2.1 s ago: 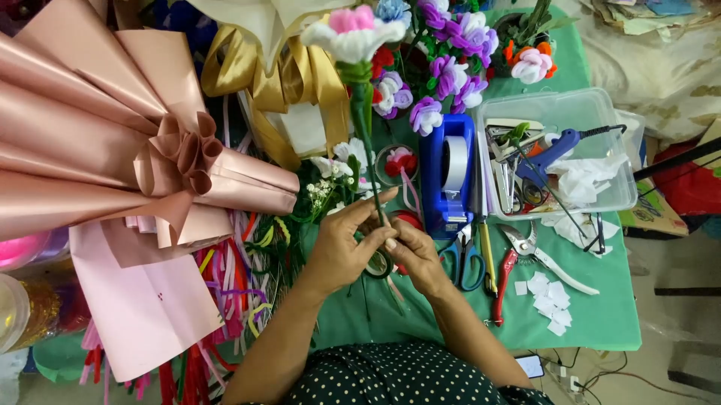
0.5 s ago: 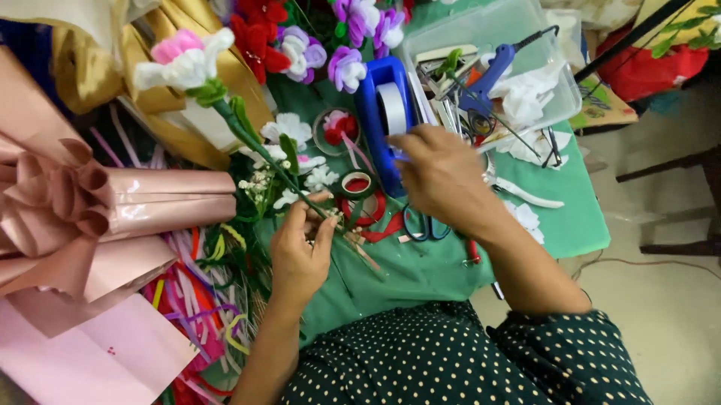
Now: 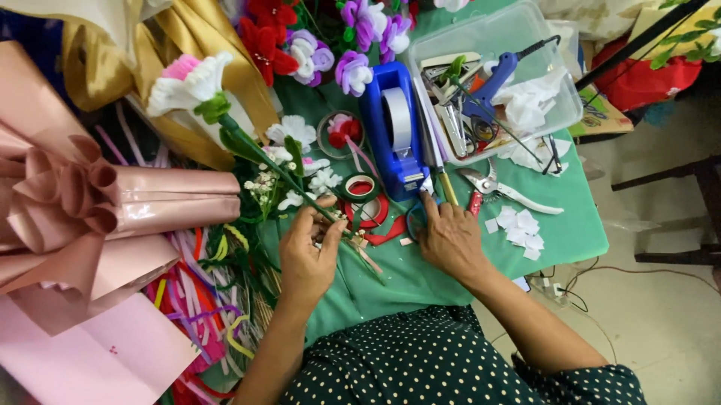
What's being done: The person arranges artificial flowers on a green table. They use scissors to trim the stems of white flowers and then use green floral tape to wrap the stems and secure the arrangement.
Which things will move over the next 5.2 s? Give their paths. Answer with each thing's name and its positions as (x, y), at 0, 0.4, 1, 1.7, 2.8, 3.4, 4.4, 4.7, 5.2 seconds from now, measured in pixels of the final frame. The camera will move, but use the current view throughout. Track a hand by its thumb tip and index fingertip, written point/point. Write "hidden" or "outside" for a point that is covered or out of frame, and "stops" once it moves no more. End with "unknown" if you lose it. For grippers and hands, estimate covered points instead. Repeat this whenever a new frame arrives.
white flower with pink center and long stem: (223, 118) (229, 119) (223, 127) (212, 131) (214, 129) (206, 131) (233, 129) (281, 129) (382, 120)
blue-handled scissors: (419, 214) (434, 212) (459, 269) (379, 278) (374, 279) (380, 275) (356, 215) (348, 224) (348, 224)
left hand: (339, 220)/(332, 198) (337, 221)/(331, 198) (338, 217)/(329, 200) (338, 221)/(327, 203) (339, 220)/(326, 201) (337, 219)/(324, 202) (343, 242)/(336, 219) (362, 271)/(362, 243) (382, 303)/(384, 269)
right hand: (419, 231)/(425, 191) (449, 234)/(445, 204) (500, 296)/(477, 295) (415, 292)/(392, 284) (401, 294)/(404, 296) (407, 294)/(402, 294) (382, 237)/(386, 224) (386, 231)/(374, 219) (376, 220)/(364, 216)

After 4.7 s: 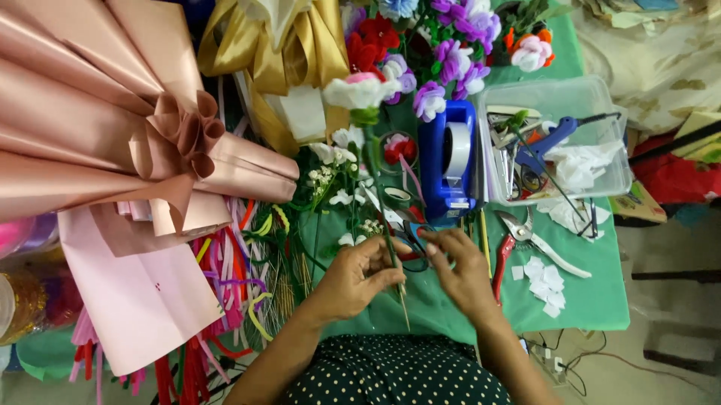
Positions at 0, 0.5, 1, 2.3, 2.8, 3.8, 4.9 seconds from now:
white flower with pink center and long stem: (367, 129) (459, 142) (509, 152) (432, 148) (419, 152) (550, 92) hidden
white flower with leaf and green stem: hidden hidden hidden (353, 206) (379, 156) (516, 113) hidden
left hand: (405, 274)/(410, 249) (417, 309)/(423, 279) (408, 272)/(416, 261) (359, 238)/(349, 232) (375, 271)/(376, 264) (379, 275)/(376, 240) (398, 132)/(378, 46)
right hand: (428, 246)/(419, 233) (429, 231)/(417, 225) (444, 223)/(438, 214) (397, 221)/(399, 234) (393, 223)/(398, 237) (534, 168)/(546, 177) (458, 127)/(494, 45)

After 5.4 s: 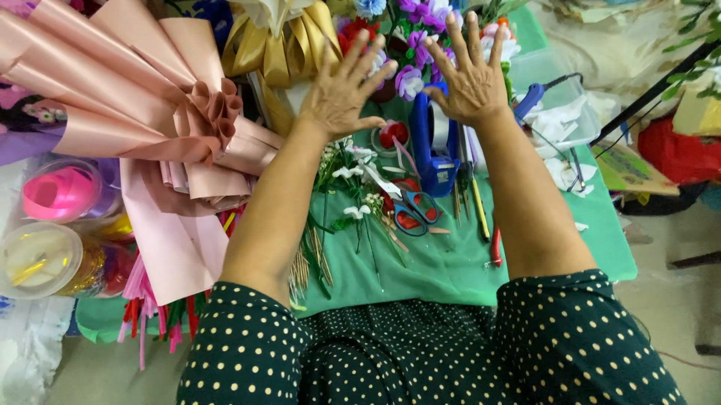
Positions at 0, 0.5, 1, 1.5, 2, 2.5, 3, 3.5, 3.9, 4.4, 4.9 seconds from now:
green floral tape roll: (393, 172) hidden hidden hidden hidden (406, 139) (374, 137) (371, 214) (381, 227) (383, 230) (390, 236)
blue-handled scissors: (404, 201) (404, 201) (402, 195) (441, 215) (447, 211) (437, 226) (424, 201) (459, 229) (434, 202) (416, 183) (407, 175)
left hand: (392, 127)/(395, 61) (388, 197)/(396, 166) (389, 158)/(387, 160) (382, 159)/(383, 156) (396, 178)/(392, 166) (403, 149)/(392, 137) (373, 149)/(368, 143) (367, 223)/(364, 216) (379, 235)/(377, 229) (383, 238)/(380, 232) (388, 248)/(384, 239)
right hand: (419, 90)/(424, 35) (414, 118)/(416, 108) (419, 217)/(402, 189) (462, 235)/(451, 213) (457, 230)/(454, 211) (446, 245)/(445, 229) (437, 223)/(434, 208) (477, 259)/(474, 245) (445, 231)/(447, 217) (426, 220)/(426, 202) (379, 170)/(386, 157)

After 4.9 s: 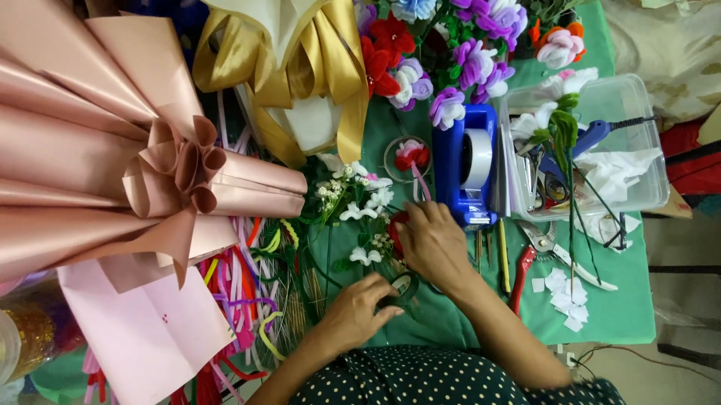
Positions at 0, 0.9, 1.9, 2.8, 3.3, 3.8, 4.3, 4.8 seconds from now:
green floral tape roll: (401, 286) (412, 319) stops
white daisy with purple center: (358, 211) (358, 211) (420, 208) (375, 224) (459, 260) (426, 278) (429, 278) (547, 151)
white and pink flower bud: hidden hidden hidden hidden (389, 213) (364, 235) (360, 226) (363, 225)
left hand: (401, 312)/(396, 295) (400, 309)/(392, 282) (361, 251)/(331, 214) (326, 254)/(329, 216) (362, 281)/(353, 251) (384, 263)/(397, 257) (379, 252)/(391, 256) (385, 258)/(390, 246)
right hand: (398, 223)/(406, 203) (392, 216)/(398, 210) (439, 224)/(435, 224) (394, 224)/(399, 235) (456, 259)/(464, 281) (422, 285)/(428, 305) (421, 282)/(422, 301) (554, 187)/(563, 159)

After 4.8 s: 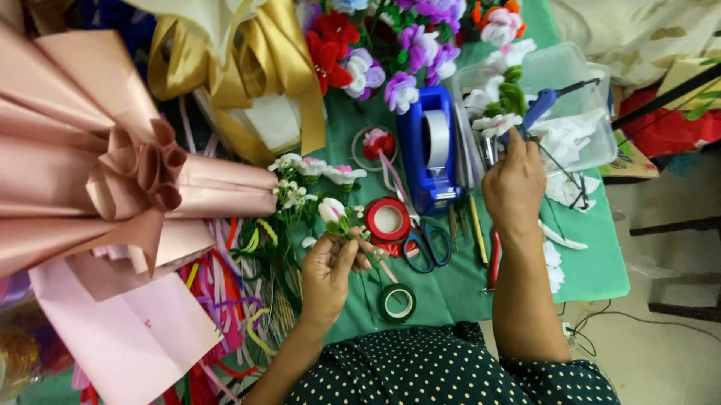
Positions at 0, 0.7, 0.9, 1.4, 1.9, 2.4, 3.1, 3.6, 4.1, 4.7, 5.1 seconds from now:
white and pink flower bud: (335, 216) (316, 219) (316, 218) (317, 218) (316, 216) (309, 207) (298, 202) (303, 201) (319, 204) (335, 206) (335, 206)
green leaf on wire stem: hidden hidden hidden hidden (538, 70) (412, 157) (346, 204) (348, 203) (348, 203) (348, 216) (348, 225)
left hand: (356, 242)/(360, 231) (335, 247)/(341, 240) (335, 247)/(341, 240) (337, 246)/(341, 238) (335, 244)/(340, 239) (335, 232)/(339, 222) (327, 230)/(331, 225) (329, 228)/(336, 230) (335, 231)/(322, 223) (326, 231)/(342, 234) (337, 238)/(344, 235)
right hand: (507, 157)/(512, 130) (523, 157)/(524, 133) (578, 155)/(579, 132) (561, 152)/(554, 140) (587, 135)/(589, 153) (475, 235)/(462, 234) (407, 254)/(393, 263) (406, 255)/(393, 260) (407, 256)/(395, 261) (408, 265)/(397, 272) (406, 268)/(398, 274)

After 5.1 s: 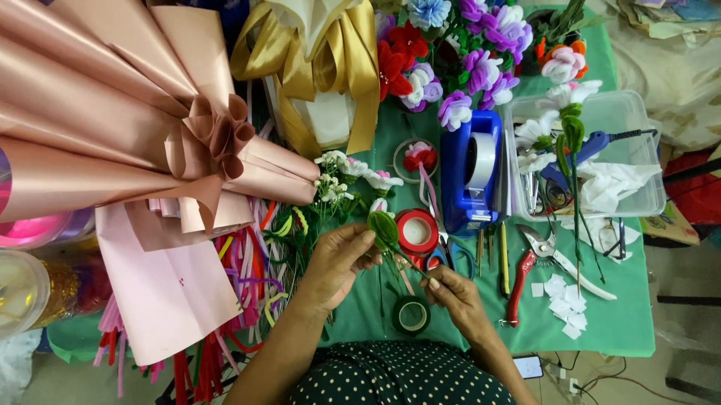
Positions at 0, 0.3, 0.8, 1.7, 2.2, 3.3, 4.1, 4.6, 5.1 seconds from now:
green leaf on wire stem: (383, 228) (377, 229) (378, 236) (392, 239) (391, 243) (394, 246) (397, 248) stops
left hand: (373, 238)/(379, 237) (374, 242)/(375, 239) (381, 251)/(379, 243) (395, 254)/(399, 252) (391, 259)/(398, 252) (397, 259)/(387, 257) (400, 259)/(398, 261) (395, 253)/(380, 234) (400, 255)/(390, 248)
right hand: (431, 282)/(421, 287) (430, 282)/(421, 288) (421, 273)/(408, 253) (409, 258)/(399, 243) (409, 264)/(399, 255) (410, 268)/(403, 261) (410, 270)/(401, 260) (411, 267)/(404, 257) (405, 272)/(395, 251)

